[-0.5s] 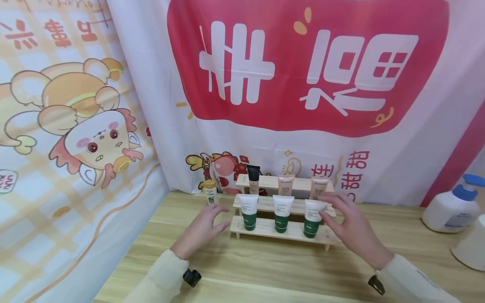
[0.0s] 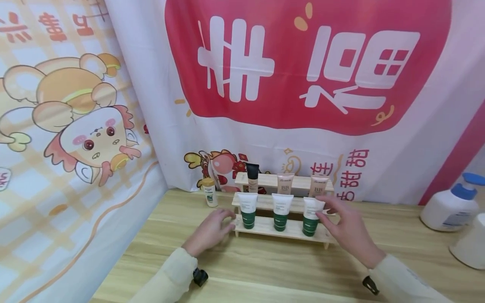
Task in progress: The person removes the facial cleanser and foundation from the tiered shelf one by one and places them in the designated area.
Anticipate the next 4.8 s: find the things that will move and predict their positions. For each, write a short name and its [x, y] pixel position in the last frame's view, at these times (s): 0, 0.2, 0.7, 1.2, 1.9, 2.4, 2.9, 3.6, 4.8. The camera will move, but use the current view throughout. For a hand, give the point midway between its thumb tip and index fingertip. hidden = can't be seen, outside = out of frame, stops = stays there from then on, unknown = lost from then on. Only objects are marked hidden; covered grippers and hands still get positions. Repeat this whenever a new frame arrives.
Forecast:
white and green cleanser tube: [311, 216] [311, 215] [317, 213] [354, 203] [344, 211] [342, 218] [343, 219] [345, 223] [345, 223]
right hand: [313, 206] [311, 207] [318, 204] [351, 191] [337, 198] [335, 209] [339, 212] [350, 182] [281, 202]

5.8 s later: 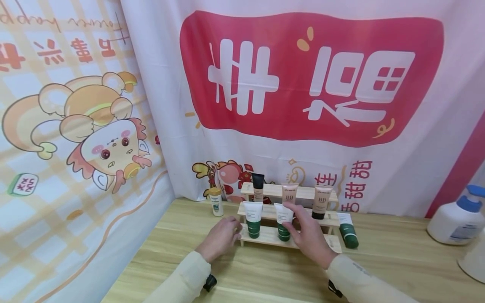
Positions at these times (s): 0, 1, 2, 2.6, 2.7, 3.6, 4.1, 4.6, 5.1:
white and green cleanser tube: [284, 222] [341, 210] [372, 226] [366, 231] stops
right hand: [280, 213] [342, 202] [364, 210] [360, 217] [360, 219] [356, 202] [343, 196] [310, 207] [274, 215]

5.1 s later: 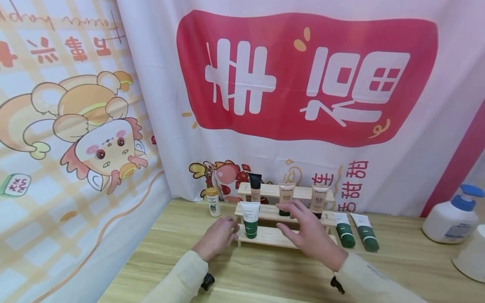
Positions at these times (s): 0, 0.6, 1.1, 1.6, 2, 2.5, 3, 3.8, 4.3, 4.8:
white and green cleanser tube: [251, 220] [251, 219] [251, 219] [256, 220] [276, 216] [323, 215] [371, 214] [388, 231] stops
right hand: [272, 215] [248, 210] [248, 209] [255, 210] [277, 208] [327, 206] [370, 200] [383, 214] [382, 218] [388, 220]

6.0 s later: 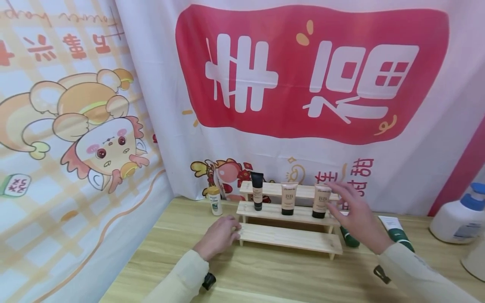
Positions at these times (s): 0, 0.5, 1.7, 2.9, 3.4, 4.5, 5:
beige BB cream tube: [321, 202] [320, 203] [358, 245] [366, 276] stops
right hand: [322, 195] [316, 195] [353, 229] [351, 259] [349, 245] [292, 196] [290, 194]

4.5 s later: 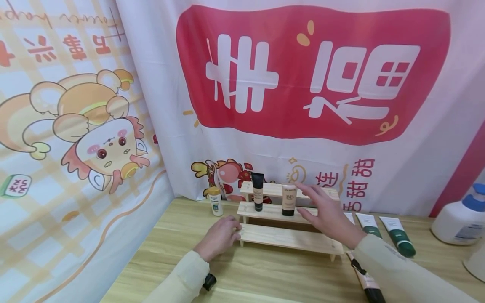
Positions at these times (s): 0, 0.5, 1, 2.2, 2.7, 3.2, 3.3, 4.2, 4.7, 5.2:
beige BB cream tube: [289, 200] [289, 200] [289, 200] [324, 203] [353, 217] [390, 267] [392, 274] [398, 282] [399, 290] [399, 290]
right hand: [292, 196] [290, 195] [287, 191] [324, 191] [352, 205] [375, 244] [377, 251] [380, 261] [377, 251] [346, 227]

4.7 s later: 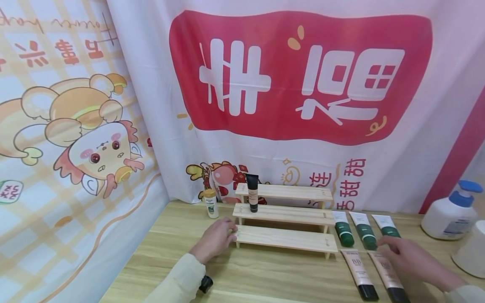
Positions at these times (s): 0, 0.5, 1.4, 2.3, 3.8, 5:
black and beige foundation tube: [252, 193] [252, 193] [252, 193] [253, 193] [302, 190] [411, 250]
right hand: [369, 248] [339, 225] [280, 192] [249, 180] [297, 176] [393, 225]

